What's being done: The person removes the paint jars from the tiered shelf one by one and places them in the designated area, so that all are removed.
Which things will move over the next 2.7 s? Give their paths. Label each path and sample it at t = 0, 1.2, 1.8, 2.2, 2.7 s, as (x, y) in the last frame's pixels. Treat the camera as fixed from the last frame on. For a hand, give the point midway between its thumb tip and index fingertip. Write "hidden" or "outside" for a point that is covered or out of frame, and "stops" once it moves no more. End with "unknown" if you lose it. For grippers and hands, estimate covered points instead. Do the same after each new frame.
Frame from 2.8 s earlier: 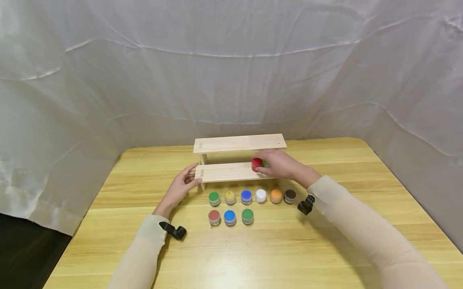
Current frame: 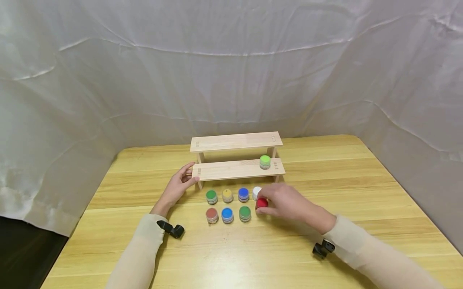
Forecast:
right hand: (259, 208) (261, 198) (263, 183) (265, 173) (266, 164)

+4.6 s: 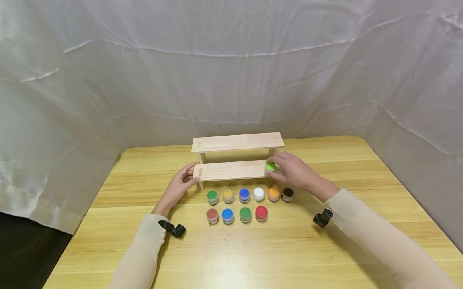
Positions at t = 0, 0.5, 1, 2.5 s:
lime green paint jar: hidden (273, 181) (276, 195) (278, 214)

